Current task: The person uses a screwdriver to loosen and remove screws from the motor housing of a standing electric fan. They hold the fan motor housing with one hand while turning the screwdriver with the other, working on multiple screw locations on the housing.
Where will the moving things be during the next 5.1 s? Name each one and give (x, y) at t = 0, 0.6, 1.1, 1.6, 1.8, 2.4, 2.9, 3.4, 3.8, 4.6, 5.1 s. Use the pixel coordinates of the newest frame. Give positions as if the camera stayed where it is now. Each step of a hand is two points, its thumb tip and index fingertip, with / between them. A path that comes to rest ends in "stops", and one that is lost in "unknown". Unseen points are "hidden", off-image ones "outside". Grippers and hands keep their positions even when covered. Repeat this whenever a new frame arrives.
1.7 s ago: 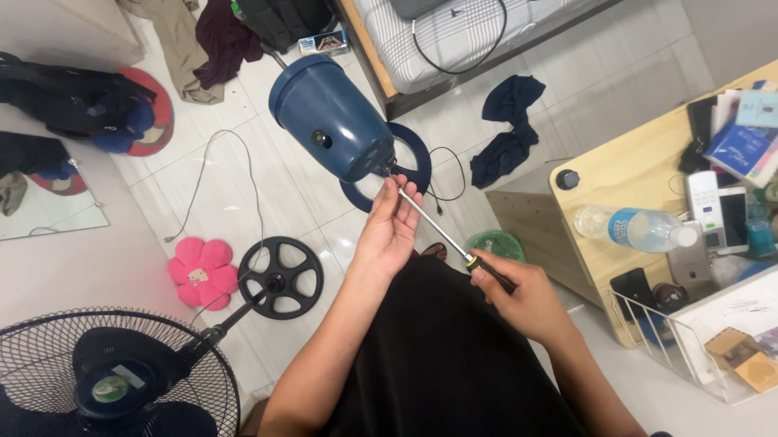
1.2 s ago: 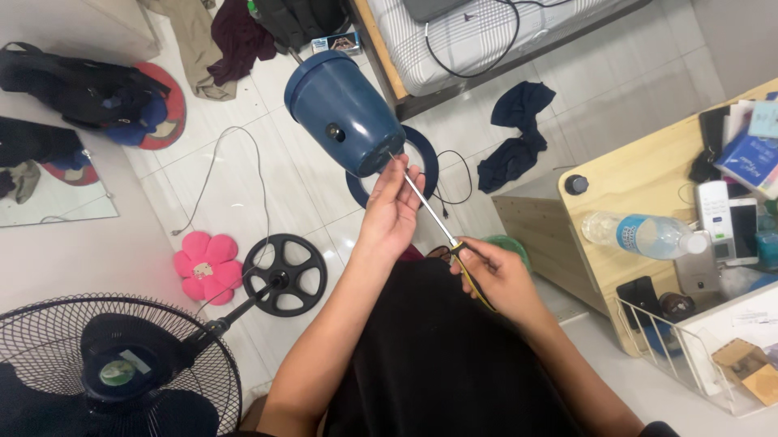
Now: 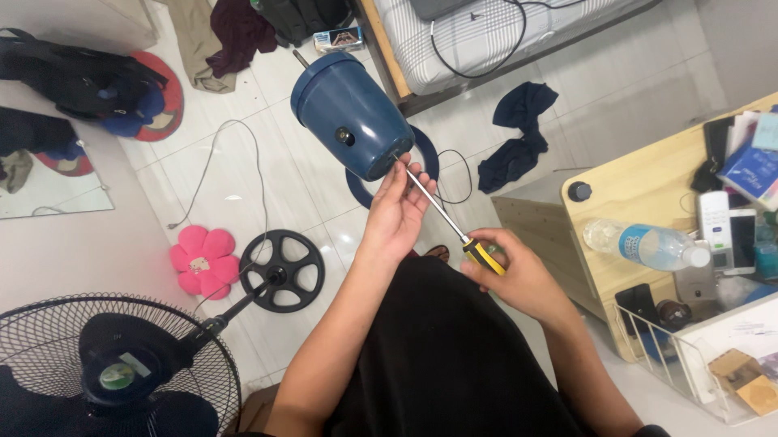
left hand: (399, 165)/(410, 157) (394, 159)/(405, 154) (391, 169)/(400, 166) (381, 173)/(398, 175) (392, 168)/(407, 168) (398, 158)/(411, 156) stops
right hand: (468, 263)/(470, 240) (475, 269)/(481, 230) (474, 272)/(487, 247) (469, 277)/(476, 253) (473, 275)/(479, 253) (481, 268)/(484, 247) (480, 263)/(481, 243) (484, 259)/(481, 241) (483, 258)/(477, 243) (483, 259)/(489, 236) (478, 253)/(490, 231)

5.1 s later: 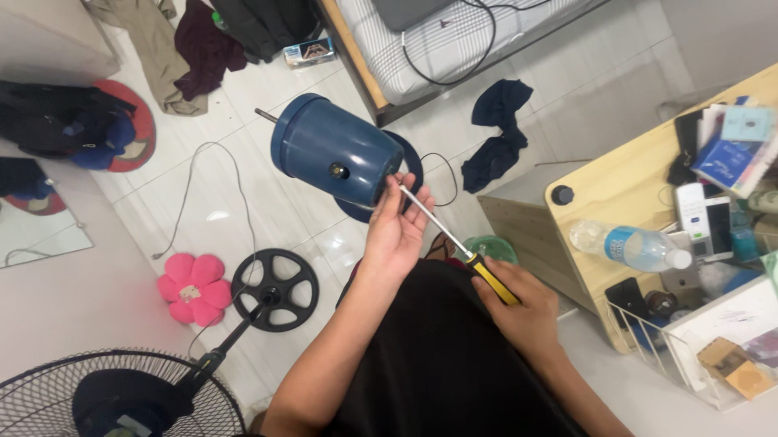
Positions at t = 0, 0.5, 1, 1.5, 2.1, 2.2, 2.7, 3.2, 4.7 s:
yellow and black screwdriver: (467, 252) (467, 246) (470, 241) (482, 230) (492, 216) (493, 214) (491, 222) stops
left hand: (391, 180)/(403, 177) (391, 175)/(405, 172) (392, 174)/(406, 171) (393, 172)/(404, 166) (395, 169)/(403, 163) (395, 170)/(403, 164) (394, 171)/(402, 166) (369, 192)/(404, 183) (362, 124)/(306, 89)
right hand: (478, 279)/(488, 256) (480, 272)/(488, 248) (484, 270)/(493, 244) (508, 247)/(506, 230) (510, 231)/(512, 212) (507, 237)/(512, 211) (508, 229)/(503, 216) (504, 237)/(501, 219) (504, 240)/(499, 210)

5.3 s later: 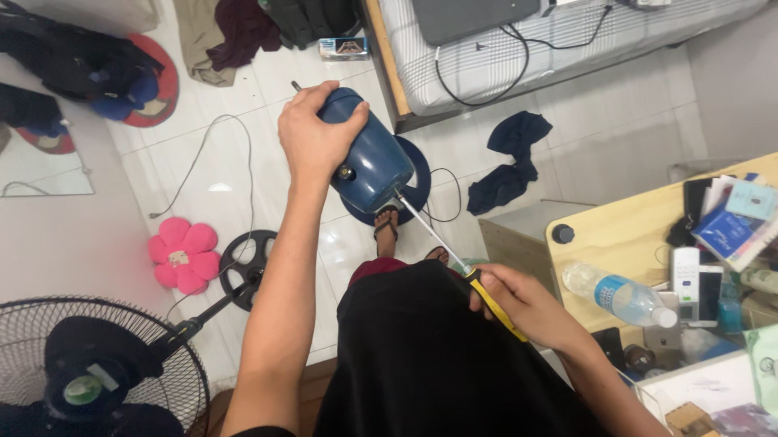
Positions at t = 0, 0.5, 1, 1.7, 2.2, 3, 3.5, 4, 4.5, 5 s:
yellow and black screwdriver: (469, 273) (464, 274) (462, 274) (457, 272) (458, 274) (462, 260) (474, 261) (463, 257) (465, 263) (469, 259)
right hand: (484, 277)/(467, 272) (470, 292)/(466, 275) (478, 277)/(456, 283) (474, 280)/(453, 282) (469, 285)/(453, 280) (463, 277)/(463, 256) (481, 246)/(468, 271) (466, 257)/(454, 255) (462, 262)/(453, 262) (465, 243)/(467, 253)

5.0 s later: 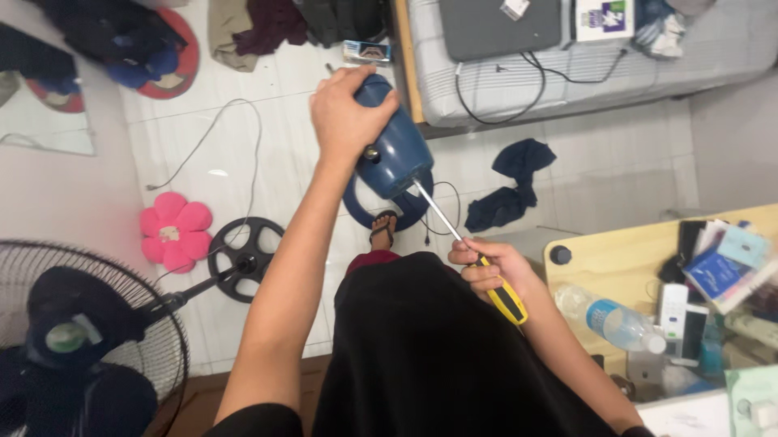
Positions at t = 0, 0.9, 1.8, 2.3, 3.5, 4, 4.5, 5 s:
yellow and black screwdriver: (472, 251) (464, 247) (459, 250) (455, 251) (465, 249) (457, 255) (485, 245) (446, 162)
blue standing fan motor housing: (383, 136) (388, 130) (371, 126) (371, 126) (378, 127) stops
left hand: (394, 96)/(374, 70) (371, 73)/(347, 48) (425, 191)/(442, 194) (320, 155)/(333, 152) (346, 63)/(346, 69) (342, 66)/(345, 71) stops
right hand: (470, 235)/(470, 245) (454, 245)/(452, 237) (467, 253)/(453, 245) (481, 300)/(486, 265) (491, 270)/(485, 266) (476, 266)/(461, 272) (475, 269)/(471, 264) (415, 169)/(413, 172)

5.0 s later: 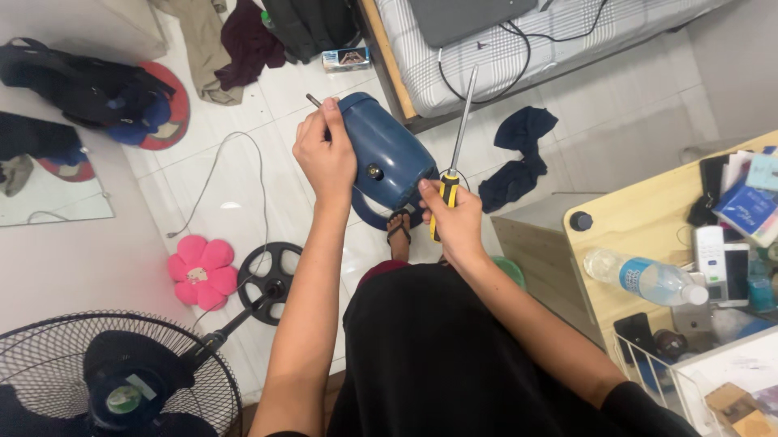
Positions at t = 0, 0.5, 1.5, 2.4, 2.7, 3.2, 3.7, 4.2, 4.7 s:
yellow and black screwdriver: (452, 170) (451, 174) (466, 177) (453, 159) (448, 166) (445, 171) (449, 178) (460, 175) (519, 241)
blue standing fan motor housing: (379, 151) (381, 153) (377, 142) (398, 145) (395, 155) (392, 164) (396, 161) (410, 163) (421, 173)
left hand: (331, 103)/(338, 105) (336, 102)/(339, 103) (316, 119)/(322, 99) (327, 62)/(367, 60) (358, 86)/(390, 98) (377, 112)/(390, 113) (389, 128)/(387, 102) (396, 126)/(397, 109) (265, 102)/(305, 107)
right hand: (423, 184)/(422, 186) (421, 191)/(425, 191) (445, 190)/(443, 192) (414, 203)/(456, 137) (407, 208)/(447, 145) (408, 216)/(440, 150) (401, 214)/(452, 162) (404, 212)/(457, 155) (500, 239)/(510, 231)

